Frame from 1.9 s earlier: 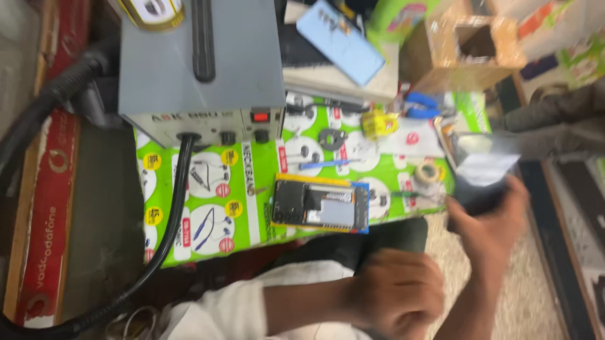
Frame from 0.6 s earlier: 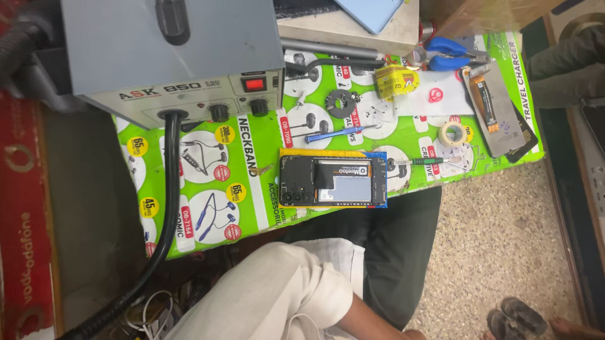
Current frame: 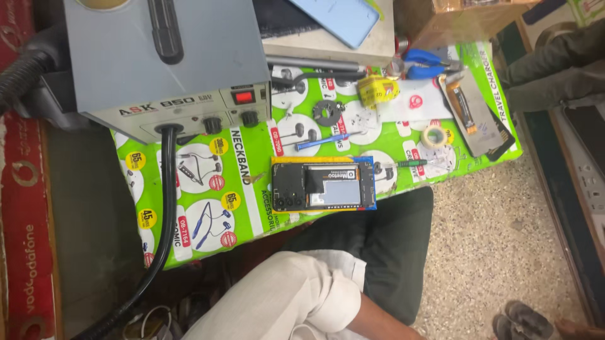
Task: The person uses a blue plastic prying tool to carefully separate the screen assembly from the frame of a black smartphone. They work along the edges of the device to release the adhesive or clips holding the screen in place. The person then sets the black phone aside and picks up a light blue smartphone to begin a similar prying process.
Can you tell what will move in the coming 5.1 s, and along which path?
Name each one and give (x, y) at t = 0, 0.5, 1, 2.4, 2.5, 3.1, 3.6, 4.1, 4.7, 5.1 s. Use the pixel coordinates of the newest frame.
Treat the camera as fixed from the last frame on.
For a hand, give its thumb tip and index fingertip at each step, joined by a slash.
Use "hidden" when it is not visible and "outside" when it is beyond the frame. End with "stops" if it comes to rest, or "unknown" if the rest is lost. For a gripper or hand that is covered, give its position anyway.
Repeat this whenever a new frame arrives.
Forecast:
opened black smartphone on a yellow-blue pad: (321, 186) (321, 186) (321, 186) (357, 119) (360, 117) (369, 103) (367, 99) stops
thin blue screwdriver tool: (325, 141) (325, 141) (325, 141) (325, 141) (325, 141) (325, 141) (413, 107) (462, 65) (446, 80) (452, 76)
green and black screwdriver: (407, 163) (407, 163) (407, 163) (407, 163) (407, 163) (457, 117) hidden hidden hidden hidden
left hand: (319, 314)/(312, 309) (322, 330)/(315, 323) outside (342, 134)/(333, 80) (349, 129)/(338, 79) (357, 114)/(348, 66) (356, 111)/(345, 64) (354, 111)/(340, 67) (352, 106)/(338, 72) (352, 106)/(334, 74)
right hand: (391, 259)/(404, 236) (396, 275)/(406, 254) (396, 296)/(404, 278) (431, 66)/(427, 47) (456, 62)/(452, 42) (461, 58)/(466, 39) (411, 42)/(412, 21) (421, 8)/outside (409, 26)/outside (413, 26)/outside

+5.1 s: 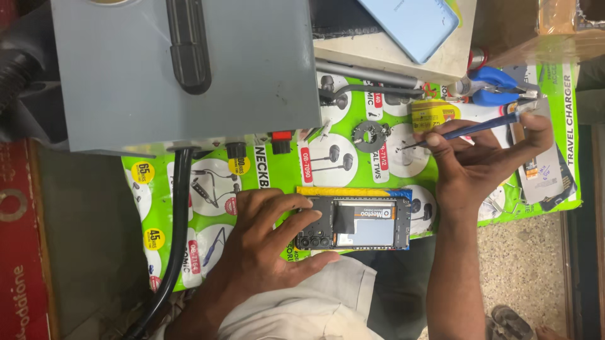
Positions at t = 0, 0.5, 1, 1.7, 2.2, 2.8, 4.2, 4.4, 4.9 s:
opened black smartphone on a yellow-blue pad: (352, 223) (365, 216) (371, 210) (373, 208) (370, 203) (368, 214) (369, 223) stops
thin blue screwdriver tool: (471, 129) (498, 190) (488, 181) (480, 181) (482, 182) (489, 199) (481, 193) (479, 192) (498, 201)
left hand: (332, 255)/(313, 215) (344, 249)/(337, 194) (348, 244)/(340, 189) (367, 247)/(358, 192) (410, 245)/(420, 196) (408, 254)/(416, 211) (409, 263)/(416, 223) (408, 263)/(417, 221) (410, 263)/(419, 217)
right hand: (432, 137)/(512, 123) (459, 187)/(545, 186) (442, 185)/(523, 178) (435, 183)/(514, 180) (438, 185)/(516, 184) (441, 197)/(529, 201) (436, 194)/(511, 186) (435, 194)/(510, 185) (456, 195)/(537, 199)

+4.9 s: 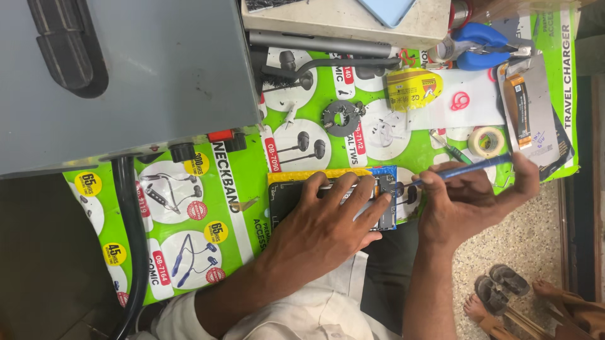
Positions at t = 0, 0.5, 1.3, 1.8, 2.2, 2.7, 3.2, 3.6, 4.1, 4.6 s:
opened black smartphone on a yellow-blue pad: (333, 203) (333, 203) (326, 215) (327, 218) (332, 216) (334, 218) (335, 221) stops
thin blue screwdriver tool: (463, 170) (458, 174) (441, 171) (441, 171) (453, 179) (469, 196) (456, 173) (443, 172) (444, 170) (449, 173)
left hand: (376, 243)/(382, 194) (376, 243)/(382, 199) (370, 255)/(375, 213) (368, 258)/(376, 216) (373, 257)/(380, 216) (377, 257)/(382, 216) (380, 260)/(386, 219) stops
right hand: (424, 166)/(510, 163) (416, 174)/(501, 170) (415, 163)/(483, 146) (412, 167)/(479, 154) (419, 174)/(498, 170) (434, 183)/(523, 197) (437, 181)/(497, 153) (424, 173)/(480, 145) (421, 173)/(480, 145) (424, 177)/(489, 155)

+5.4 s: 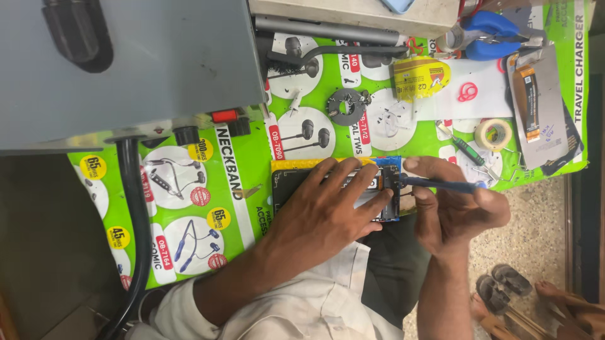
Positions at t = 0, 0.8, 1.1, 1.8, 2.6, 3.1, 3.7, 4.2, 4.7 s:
opened black smartphone on a yellow-blue pad: (336, 194) (328, 170) (337, 175) (334, 173) (331, 167) stops
thin blue screwdriver tool: (437, 184) (429, 152) (418, 160) (437, 151) (430, 141) (422, 147) (426, 144) (431, 142) (426, 144)
left hand: (375, 232)/(385, 188) (336, 205)/(367, 171) (330, 216)/(364, 185) (321, 216)/(354, 164) (314, 212)/(341, 163) (314, 209)/(336, 163) (308, 199)/(338, 158) (301, 202)/(339, 156) (296, 200)/(340, 157)
right hand: (417, 185)/(473, 190) (398, 151)/(454, 141) (406, 162)/(437, 149) (419, 157)/(472, 139) (415, 149)/(464, 132) (415, 155)/(463, 143) (410, 150)/(472, 140) (413, 148)/(472, 137) (422, 151)/(470, 145)

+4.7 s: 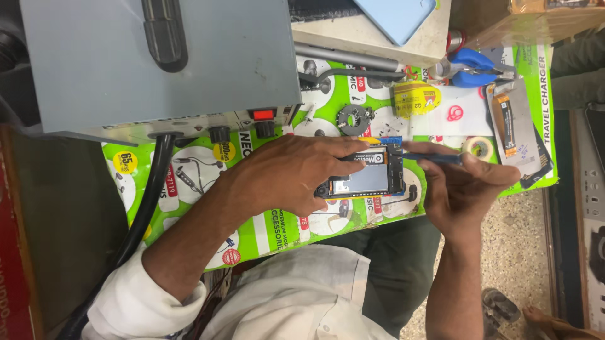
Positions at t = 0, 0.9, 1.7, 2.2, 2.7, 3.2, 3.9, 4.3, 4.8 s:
opened black smartphone on a yellow-blue pad: (349, 172) (353, 170) (356, 170) (359, 168) (360, 169) (361, 170) (362, 170) (359, 174) (351, 181)
thin blue screwdriver tool: (434, 158) (461, 118) (465, 163) (462, 160) (466, 161) (464, 163) (449, 180) (443, 181) (431, 190)
left hand: (319, 204)/(360, 167) (324, 207)/(362, 168) (332, 205)/(363, 164) (335, 205)/(365, 162) (335, 204)/(367, 164) (336, 207)/(368, 165) (340, 207)/(372, 165) (334, 207)/(365, 166) (332, 215)/(365, 172)
right hand: (430, 165)/(471, 158) (439, 118)/(498, 114) (442, 158)/(508, 159) (438, 158)/(501, 156) (440, 157)/(505, 155) (439, 157)/(506, 160) (429, 184)/(481, 178) (432, 190)/(477, 185) (409, 190)/(461, 181)

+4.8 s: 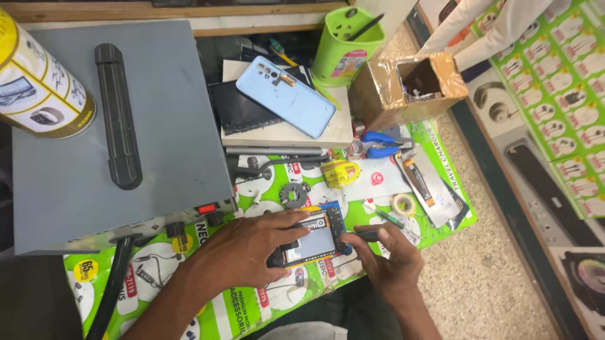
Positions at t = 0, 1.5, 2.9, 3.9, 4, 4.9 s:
opened black smartphone on a yellow-blue pad: (296, 241) (302, 245) (305, 246) (310, 263) stops
thin blue screwdriver tool: (365, 236) (360, 241) (367, 247) (359, 164) (343, 157) (316, 184)
left hand: (284, 277)/(307, 231) (282, 286)/(301, 242) (276, 291)/(306, 240) (278, 293)/(306, 261) (279, 293)/(307, 259) (271, 295)/(306, 261)
right hand: (351, 240)/(382, 223) (354, 250)/(381, 232) (354, 251)/(377, 237) (351, 173)/(363, 146) (343, 183)/(331, 163) (302, 220)/(303, 206)

